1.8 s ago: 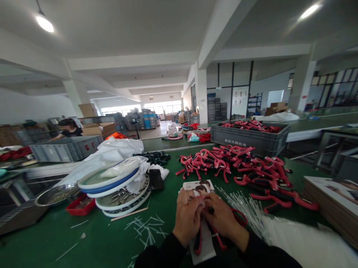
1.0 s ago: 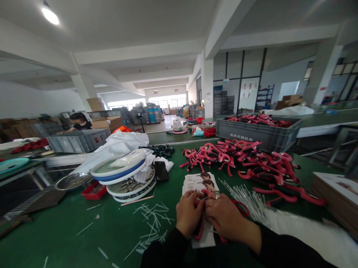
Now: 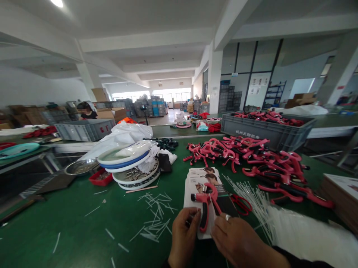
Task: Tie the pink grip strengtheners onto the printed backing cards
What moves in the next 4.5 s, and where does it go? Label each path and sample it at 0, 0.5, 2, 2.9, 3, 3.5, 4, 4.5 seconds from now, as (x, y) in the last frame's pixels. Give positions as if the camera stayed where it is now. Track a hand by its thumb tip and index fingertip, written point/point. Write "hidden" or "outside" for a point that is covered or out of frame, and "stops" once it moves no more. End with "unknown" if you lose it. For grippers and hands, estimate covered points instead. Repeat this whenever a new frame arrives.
pink grip strengthener: (207, 203) (206, 200) (206, 199) (211, 196) (212, 197) (213, 197) (216, 196) (217, 194)
printed backing card: (210, 211) (209, 212) (209, 210) (214, 213) (215, 213) (217, 212) (219, 210) (221, 205)
left hand: (198, 213)/(199, 212) (198, 213)/(204, 211) (207, 215)/(207, 211) (210, 222)/(216, 219) (210, 223)/(217, 215) (225, 223)/(223, 220) (216, 221)/(220, 213) (213, 213)/(218, 202)
right hand: (218, 233)/(214, 234) (206, 211)/(209, 216) (206, 214)/(211, 218) (223, 220)/(219, 224) (229, 227)/(223, 226) (235, 221)/(226, 222) (238, 225)/(231, 226) (234, 229)/(225, 226)

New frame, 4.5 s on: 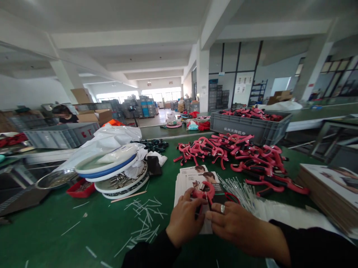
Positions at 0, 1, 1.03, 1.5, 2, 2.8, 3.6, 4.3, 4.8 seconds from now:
printed backing card: (208, 205) (207, 204) (207, 204) (210, 203) (209, 203) (209, 204) (208, 202) (204, 204) (201, 204)
red-handled scissors: (231, 197) (231, 197) (231, 197) (227, 195) (242, 200) (220, 193) (215, 196) (219, 213) (209, 211)
left hand: (201, 215)/(206, 203) (196, 213)/(201, 213) (196, 212)/(201, 212) (198, 218)/(203, 208) (204, 204)/(206, 201) (200, 198)/(202, 202) (200, 194)/(201, 201) (193, 210)/(194, 206) (189, 205)/(192, 201)
right hand: (221, 229)/(212, 228) (221, 217)/(214, 218) (223, 213)/(216, 213) (230, 205)/(225, 201) (246, 203)/(236, 196) (228, 195)/(216, 194) (222, 195)/(218, 196) (222, 225)/(217, 209) (212, 217)/(209, 203)

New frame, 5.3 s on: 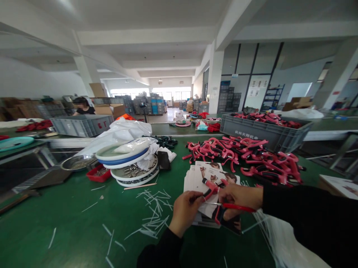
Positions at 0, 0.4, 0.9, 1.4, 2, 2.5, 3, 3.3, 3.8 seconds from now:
pink grip strengthener: (213, 193) (215, 193) (146, 198) (114, 217) stops
printed backing card: (215, 204) (218, 203) (151, 200) (121, 210) stops
red-handled scissors: (229, 206) (239, 199) (254, 205) (255, 211) (255, 211) (255, 211) (255, 211) (255, 211) hidden
printed backing card: (204, 171) (204, 171) (204, 171) (204, 171) (211, 185) (214, 183) (223, 197) (229, 204) (223, 201)
white zip tie: hidden hidden hidden hidden hidden (220, 178) (229, 190) (231, 192) (248, 203)
left hand: (201, 198)/(203, 195) (201, 197)/(202, 192) (132, 208)/(133, 207) (164, 212)/(159, 203) (193, 187)/(186, 188) (199, 191)/(192, 183) (205, 190)/(198, 185) (211, 185)/(209, 182) (209, 182)/(207, 178)
right hand: (229, 225)/(224, 211) (236, 207)/(227, 196) (245, 209)/(240, 204) (251, 203)/(246, 203) (254, 213)/(252, 216) (225, 178)/(225, 183) (238, 197)/(238, 198) (245, 193)/(245, 195) (244, 202)/(242, 201)

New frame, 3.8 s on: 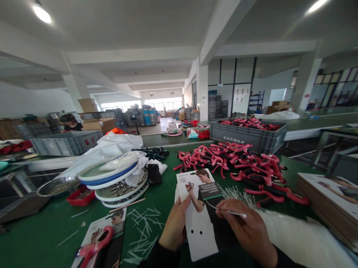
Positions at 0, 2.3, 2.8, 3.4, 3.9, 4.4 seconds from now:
printed backing card: (205, 212) (204, 214) (184, 209) (178, 209) (199, 213) (202, 213)
white zip tie: (227, 211) hidden hidden (189, 209) (198, 202) (205, 196)
left hand: (192, 194)/(193, 190) (195, 206)/(188, 191) unknown

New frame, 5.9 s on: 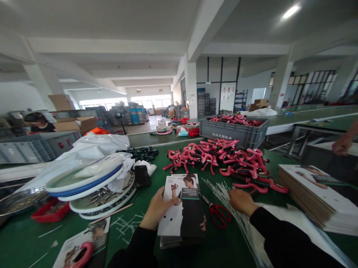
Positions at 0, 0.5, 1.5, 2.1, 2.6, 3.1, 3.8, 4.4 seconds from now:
printed backing card: (182, 205) (179, 210) (182, 214) (181, 214) (180, 211) (179, 200) (177, 202) (189, 197)
white zip tie: hidden (228, 178) (198, 208) (191, 211) (191, 225) (196, 215) (193, 213) (190, 212)
left hand: (178, 197)/(173, 187) (169, 215)/(164, 206) (169, 218)/(171, 204) (167, 216)/(171, 204) (166, 213)/(168, 203) (171, 212)/(168, 207) (165, 209)/(165, 208) (185, 214)/(189, 217)
right hand: (227, 199)/(229, 196) (232, 186)/(234, 191) (190, 219)/(187, 224) (186, 223)/(184, 230) (186, 226)/(179, 229) (185, 211)/(178, 212) (183, 233)/(182, 214) (202, 215)/(196, 202)

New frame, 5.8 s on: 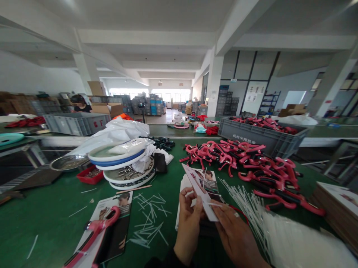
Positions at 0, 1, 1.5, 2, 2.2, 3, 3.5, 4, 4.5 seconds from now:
white zip tie: (210, 203) (198, 204) stops
pink grip strengthener: hidden (277, 197) (269, 193) (257, 186) (255, 183) (205, 176) (204, 180) (205, 177) (205, 185)
left hand: (200, 197)/(195, 191) (186, 196)/(185, 194) (188, 201)/(183, 189) (191, 204)/(188, 190) unknown
right hand: (220, 220)/(210, 207) (230, 199)/(230, 188) (256, 185)/(258, 181) (259, 173)/(254, 171) (249, 181)/(244, 174) (212, 169)/(218, 176) (215, 173)/(221, 180) (218, 170)/(225, 178) (216, 179)/(224, 187)

